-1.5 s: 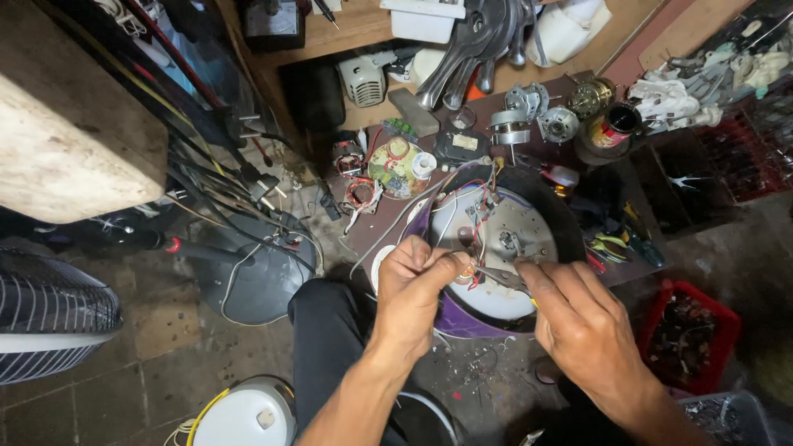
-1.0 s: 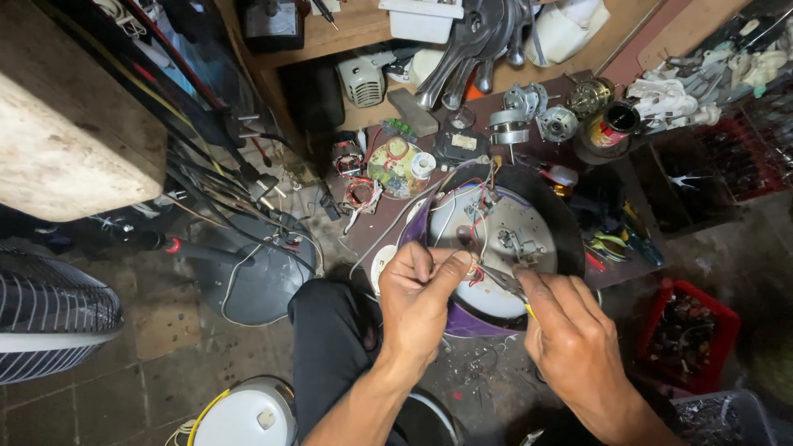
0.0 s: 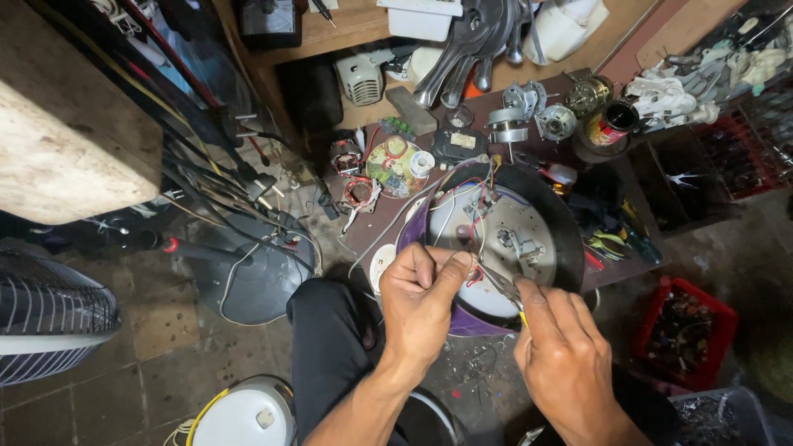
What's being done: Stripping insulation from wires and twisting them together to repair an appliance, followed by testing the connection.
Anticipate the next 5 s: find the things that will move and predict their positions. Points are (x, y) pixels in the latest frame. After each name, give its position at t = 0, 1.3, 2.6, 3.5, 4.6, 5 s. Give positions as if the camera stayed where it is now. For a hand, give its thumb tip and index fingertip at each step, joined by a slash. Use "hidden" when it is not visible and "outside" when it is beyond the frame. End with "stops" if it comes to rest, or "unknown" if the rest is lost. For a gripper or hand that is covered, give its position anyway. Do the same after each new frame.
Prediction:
yellow-handled needle-nose pliers: (512, 295) (499, 295) (501, 296) (504, 316) (522, 305) (527, 305)
right hand: (549, 307)/(519, 280) (523, 332)/(517, 289) (528, 343)/(520, 288) (496, 328)/(476, 334) (519, 316)/(510, 275) (528, 315)/(519, 273)

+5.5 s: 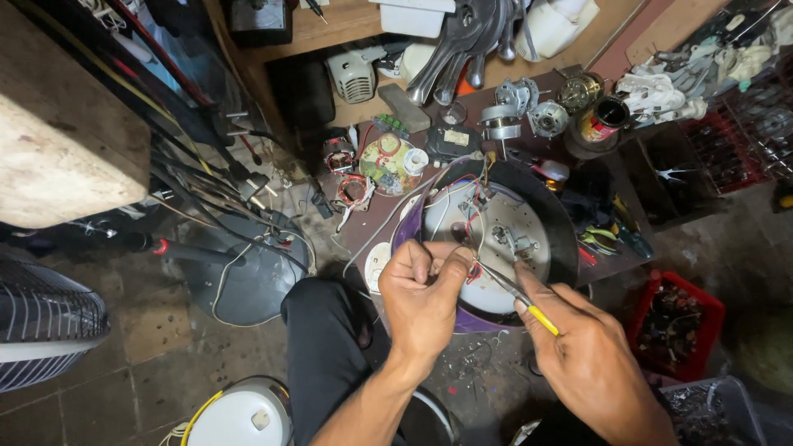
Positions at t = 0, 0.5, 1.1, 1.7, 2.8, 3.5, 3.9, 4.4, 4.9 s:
yellow-handled needle-nose pliers: (523, 300) (518, 302) (515, 302) (508, 303) (518, 292) (512, 310) (506, 318) stops
right hand: (524, 310)/(515, 267) (518, 313)/(513, 265) (517, 317)/(514, 270) (507, 320)/(514, 274) (533, 314)/(535, 280) (509, 325)/(481, 307) (504, 335)/(477, 315) (500, 332)/(478, 331) (503, 335)/(480, 342)

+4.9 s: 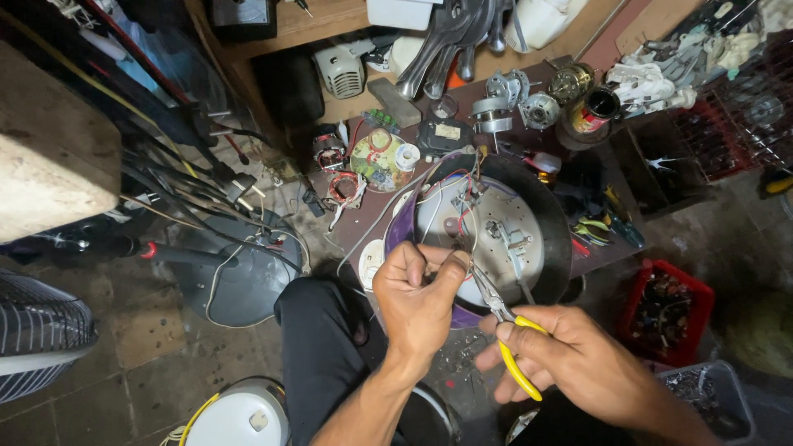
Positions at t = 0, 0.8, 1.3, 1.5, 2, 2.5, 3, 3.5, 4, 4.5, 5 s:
yellow-handled needle-nose pliers: (504, 317) (504, 320) (504, 320) (509, 317) (517, 293) (537, 243) (524, 236) (520, 240) (508, 302) (514, 272) (509, 301)
small circuit board with attached wires: (468, 265) (466, 268) (464, 268) (465, 268) (462, 261) (470, 255) (471, 253) (474, 255) (458, 248) stops
left hand: (454, 264)/(418, 285) (456, 266)/(416, 289) (455, 266)/(416, 287) (455, 261)/(413, 280) (454, 247)/(413, 270) (463, 254)/(452, 244) (464, 251)/(464, 242) (468, 259)/(464, 250) (456, 257)/(450, 242) (451, 251)/(448, 235) (458, 258)/(438, 248)
right hand: (498, 332)/(475, 339) (501, 333)/(485, 353) (503, 332)/(481, 342) (508, 332)/(482, 331) (516, 314)/(500, 300) (500, 254)/(506, 228) (484, 253)/(488, 235) (498, 250)/(490, 232) (504, 316)/(481, 313) (508, 284)/(494, 248) (510, 316)/(482, 318)

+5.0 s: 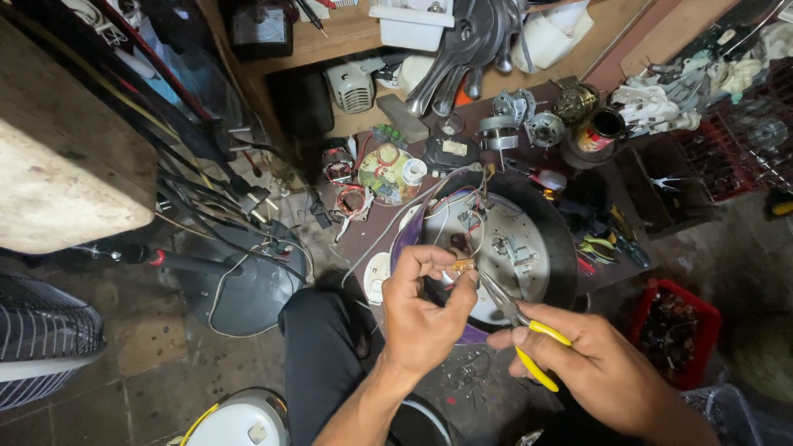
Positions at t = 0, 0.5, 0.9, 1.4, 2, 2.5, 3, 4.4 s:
yellow-handled needle-nose pliers: (517, 318) (518, 317) (520, 316) (525, 314) (525, 316) (527, 316) (534, 314) (522, 325)
small circuit board with attached wires: (463, 266) (469, 270) (474, 273) (476, 277) (479, 278) (478, 277) (483, 282) (478, 276)
left hand: (467, 275)/(448, 264) (470, 275)/(460, 273) (473, 277)/(470, 274) (474, 281)/(471, 278) (477, 280)/(473, 278) (474, 283)/(470, 274) (483, 286)/(479, 281) (475, 283)/(470, 279)
right hand: (518, 334)/(489, 335) (517, 332)/(492, 331) (526, 333)/(508, 296) (532, 332)/(514, 355) (538, 339)/(528, 370) (536, 336)/(512, 334) (547, 337)/(514, 337) (526, 341)/(516, 371)

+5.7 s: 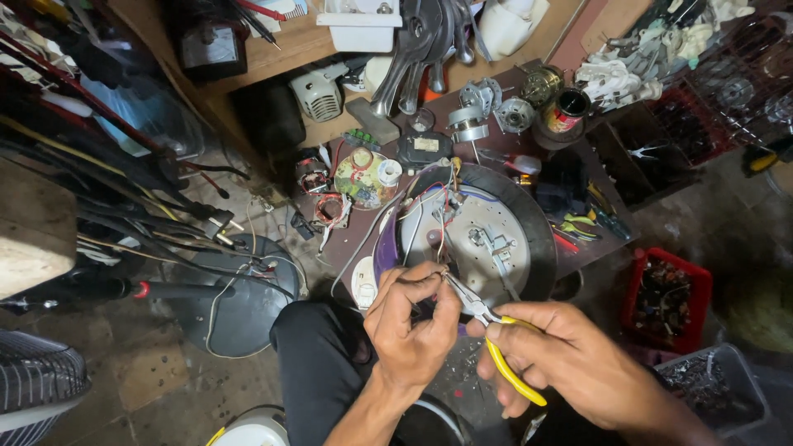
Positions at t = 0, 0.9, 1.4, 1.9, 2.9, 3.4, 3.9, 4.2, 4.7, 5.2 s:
yellow-handled needle-nose pliers: (489, 318) (502, 312) (489, 304) (488, 303) (505, 300) (497, 253) (490, 242) (491, 243) (489, 255) (487, 258)
small circuit board with attached wires: (441, 274) (441, 269) (430, 259) (434, 262) (441, 261) (452, 276) (453, 279) (455, 281) (450, 286) (456, 284)
left hand: (443, 282)/(434, 291) (445, 271)/(434, 269) (421, 262)/(416, 253) (429, 263)/(421, 257) (433, 267)/(428, 240) (445, 276)/(444, 265) (447, 281)/(447, 269) (450, 283)/(449, 271) (438, 280)/(425, 277) (450, 281)/(435, 261)
right hand: (486, 331)/(463, 341) (505, 326)/(475, 328) (489, 318)/(472, 335) (489, 318)/(471, 332) (507, 317)/(494, 336) (469, 276)/(472, 261) (465, 274)/(482, 273) (467, 272)/(470, 263) (462, 282)/(466, 259) (466, 273)/(475, 253)

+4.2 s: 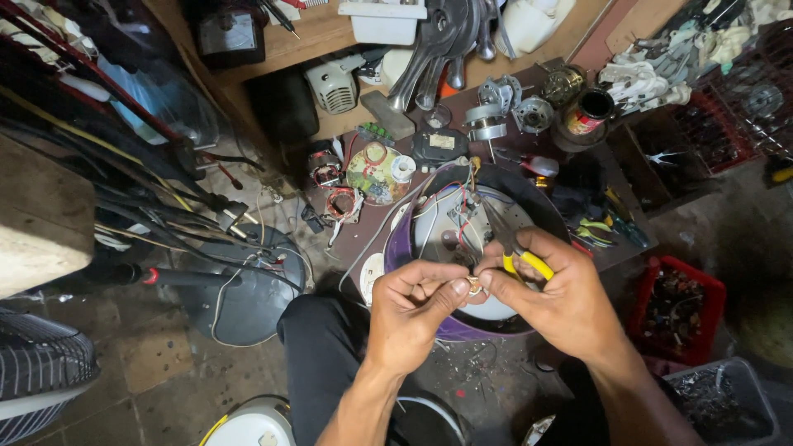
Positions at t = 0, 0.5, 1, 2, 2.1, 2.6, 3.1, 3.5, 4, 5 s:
yellow-handled needle-nose pliers: (512, 248) (510, 260) (507, 263) (522, 310) (521, 308) (515, 300) (513, 298) (511, 299) (509, 302) (517, 298)
small circuit board with attached wires: (473, 285) (468, 290) (474, 288) (476, 282) (474, 284) (468, 295) (463, 299) (464, 302) (464, 301) (472, 306)
left hand: (468, 287)/(468, 274) (455, 283)/(442, 279) (467, 285)/(453, 263) (476, 288)/(474, 264) (467, 285)/(476, 264) (462, 287)/(472, 275) (456, 289)/(469, 280) (455, 292)/(469, 280) (455, 291)/(469, 279) (460, 295)/(472, 290)
right hand: (485, 276)/(489, 267) (480, 287)/(486, 263) (484, 278)/(495, 257) (527, 326)/(515, 279) (528, 325)/(516, 279) (542, 316)/(514, 275) (551, 316)/(511, 276) (560, 317)/(510, 278) (554, 318)/(508, 280) (545, 308)/(508, 278)

